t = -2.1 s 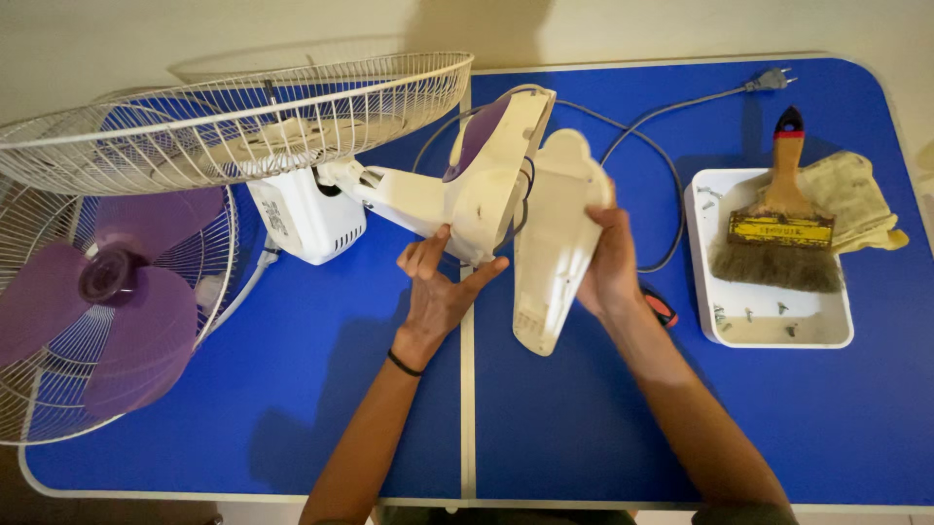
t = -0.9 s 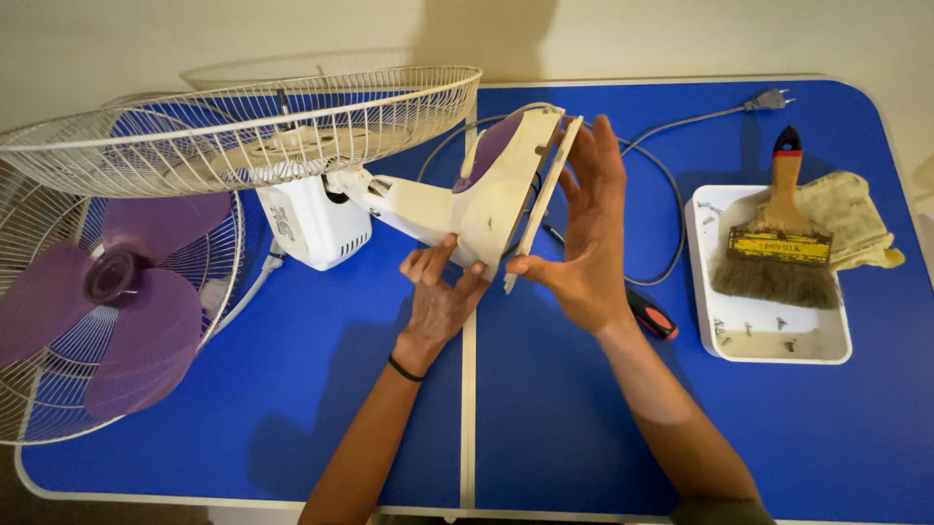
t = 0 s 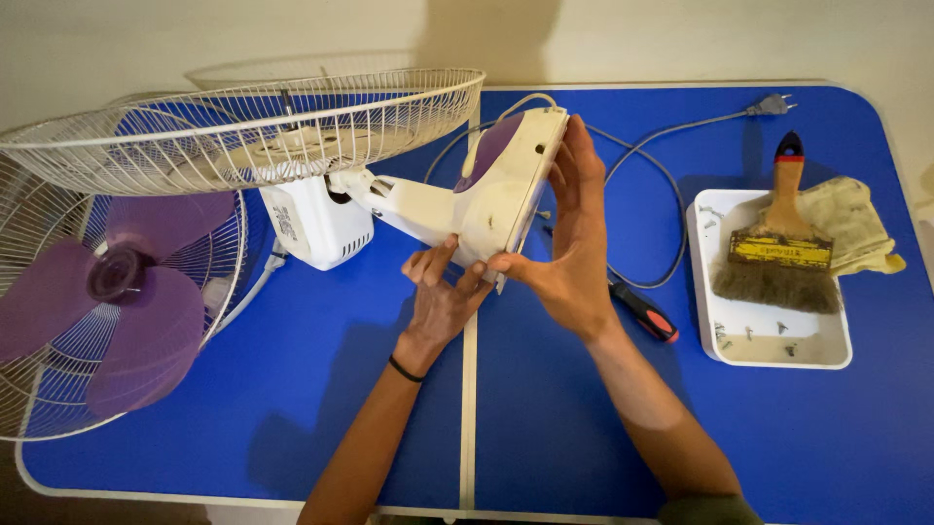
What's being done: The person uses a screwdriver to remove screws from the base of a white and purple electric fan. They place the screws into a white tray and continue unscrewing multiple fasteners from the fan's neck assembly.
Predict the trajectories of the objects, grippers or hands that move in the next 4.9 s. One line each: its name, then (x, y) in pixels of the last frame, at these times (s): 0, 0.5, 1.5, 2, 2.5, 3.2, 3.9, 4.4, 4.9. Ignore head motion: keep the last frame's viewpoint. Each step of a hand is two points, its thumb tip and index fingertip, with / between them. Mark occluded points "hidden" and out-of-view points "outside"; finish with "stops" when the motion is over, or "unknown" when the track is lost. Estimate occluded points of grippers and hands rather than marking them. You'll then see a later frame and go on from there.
left hand: (489, 278)/(484, 263) (497, 279)/(485, 261) (502, 281)/(479, 264) (502, 276)/(478, 255) (502, 272)/(490, 254) (490, 268)/(495, 259) (498, 275)/(493, 257) (506, 270)/(494, 260) (488, 280)/(477, 249)
right hand: (488, 272)/(578, 131) (493, 269)/(580, 131) (495, 280)/(570, 138) (493, 273)/(572, 128) (505, 255)/(579, 122) (506, 249)/(582, 122) (520, 259)/(579, 135) (517, 259)/(575, 134) (513, 264)/(576, 145)

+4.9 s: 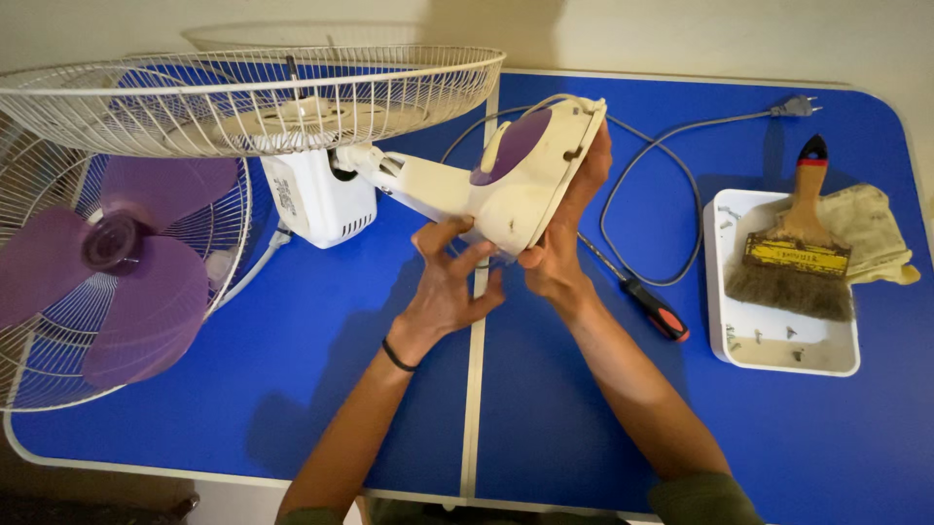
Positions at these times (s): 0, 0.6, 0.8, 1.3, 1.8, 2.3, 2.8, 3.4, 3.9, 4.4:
white and purple electric fan: (368, 162) (361, 164) (362, 165) (363, 159) (365, 165) (365, 164) (370, 176) (387, 186) (413, 184) (433, 184)
white plastic base cover plate: (568, 181) (544, 198) (541, 199) (543, 186) (550, 172) (540, 188) (560, 228) (574, 248) (574, 248) (570, 238)
left hand: (498, 272)/(491, 240) (551, 265)/(509, 156) (539, 240)/(512, 153) (540, 193)/(507, 129) (548, 185)/(511, 121) (523, 235)/(455, 187) (523, 271)/(483, 231) (559, 268)/(538, 241) (563, 263)/(550, 250) (562, 255)/(548, 244)
right hand: (532, 259)/(603, 137) (492, 263)/(570, 149) (492, 243)/(565, 151) (536, 219)/(553, 141) (501, 254)/(474, 244) (506, 249)/(487, 235) (550, 239)/(547, 205) (556, 230)/(555, 194) (624, 256)/(625, 235) (737, 333)/(732, 324)

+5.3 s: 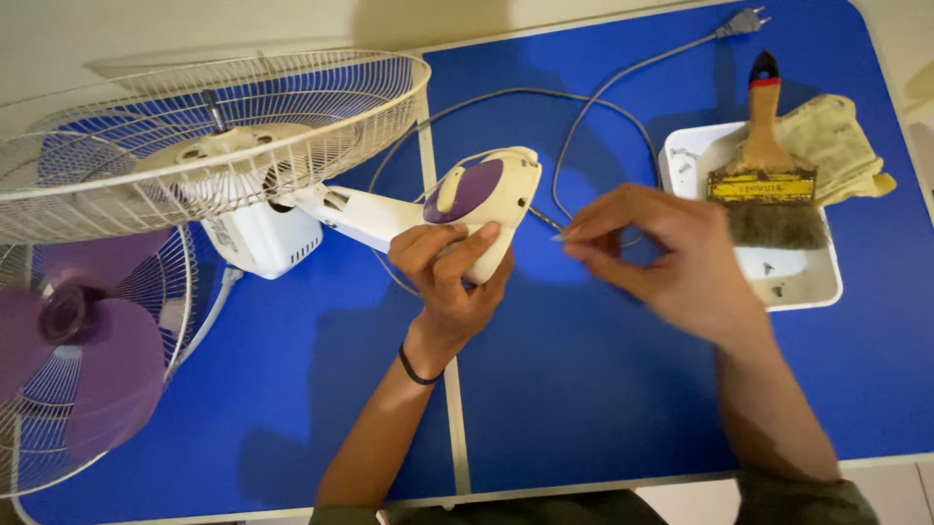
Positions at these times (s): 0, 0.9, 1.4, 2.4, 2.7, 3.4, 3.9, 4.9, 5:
black and red screwdriver: (549, 222) (549, 222) (549, 222) (549, 222) (549, 222) (632, 246) (648, 272) stops
small metal screw: (558, 238) (515, 247) (515, 248) hidden hidden hidden hidden hidden hidden
left hand: (508, 237)/(491, 233) (505, 246)/(506, 264) (504, 243)/(499, 259) (517, 235)/(525, 248) (520, 240)/(525, 249) (510, 237)/(514, 254) (510, 233)/(513, 243) (506, 231)/(507, 237) (509, 230)/(508, 237)
right hand: (578, 253)/(582, 233) (525, 254)/(529, 240) (525, 255)/(526, 241) (517, 240)/(524, 220) (563, 256)/(559, 233) (652, 264)/(653, 237) (675, 290)/(683, 263) (679, 300)/(701, 263) (683, 304)/(719, 264)

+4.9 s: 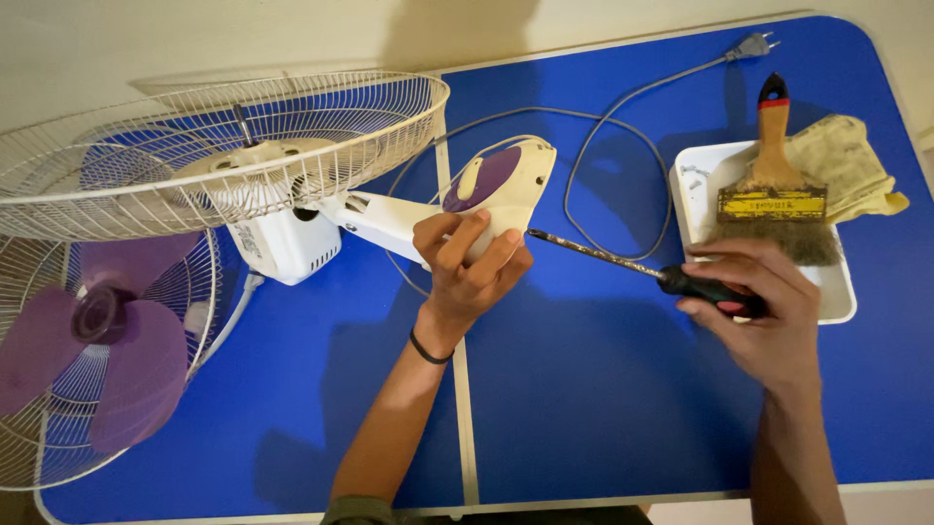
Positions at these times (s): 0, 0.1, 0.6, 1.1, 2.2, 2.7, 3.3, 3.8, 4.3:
black and red screwdriver: (655, 274) (657, 272) (659, 267) (660, 260) (671, 245) (676, 254) (655, 261) (652, 269) (652, 269)
left hand: (517, 234)/(518, 237) (520, 233)/(519, 236) (521, 233)/(517, 236) (519, 229)/(516, 235) (518, 225)/(505, 230) (522, 222)/(500, 216) (518, 250)/(500, 216) (514, 246)/(506, 220) (513, 245)/(508, 225)
right hand: (682, 302)/(702, 265) (685, 305)/(719, 266) (700, 294)/(725, 270) (715, 288)/(768, 263) (743, 263)/(758, 242) (745, 284)/(781, 258) (729, 291)/(741, 265) (723, 300)/(746, 275) (725, 298)/(751, 275)

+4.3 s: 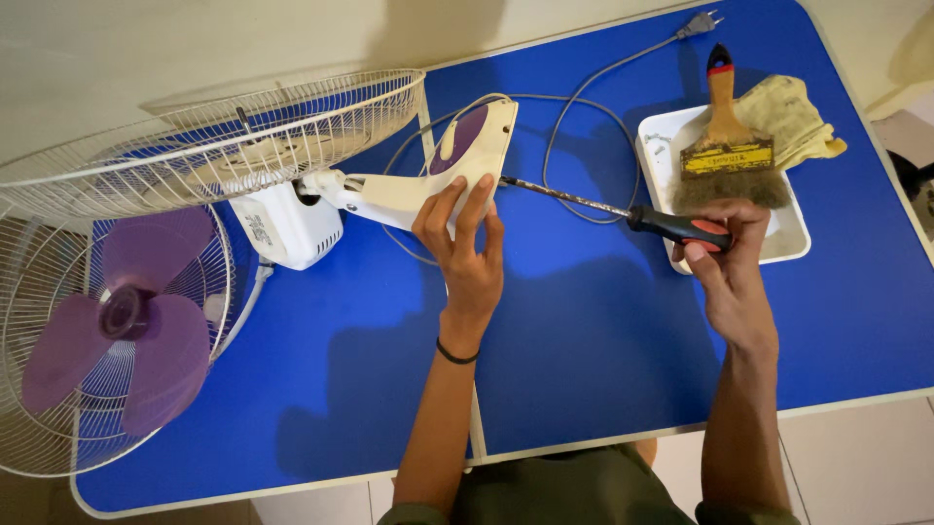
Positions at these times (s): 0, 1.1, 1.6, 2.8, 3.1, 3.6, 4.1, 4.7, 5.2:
right hand: (693, 240)/(714, 217) (704, 241)/(723, 213) (701, 231)/(711, 211) (701, 218)/(704, 202) (688, 231)/(713, 219) (686, 235)/(721, 208) (699, 236)/(712, 217) (691, 236)/(712, 212) (685, 240)/(711, 215)

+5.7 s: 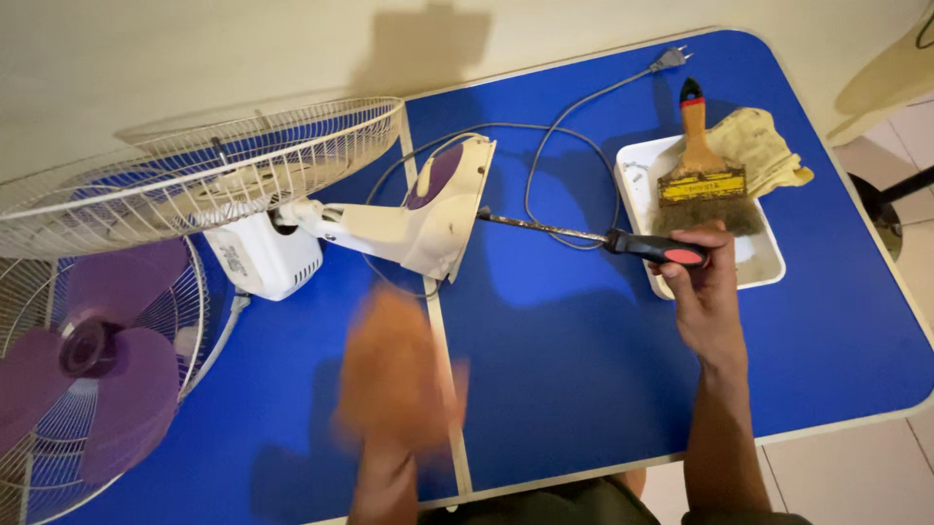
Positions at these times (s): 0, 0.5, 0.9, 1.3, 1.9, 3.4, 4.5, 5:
left hand: (454, 287)/(431, 264) (341, 424)/(308, 410) (328, 459)/(301, 437) (526, 487)/(523, 450) (610, 257)/(615, 225) (630, 270)/(626, 230) (628, 262)/(631, 232) (628, 260)/(633, 232)

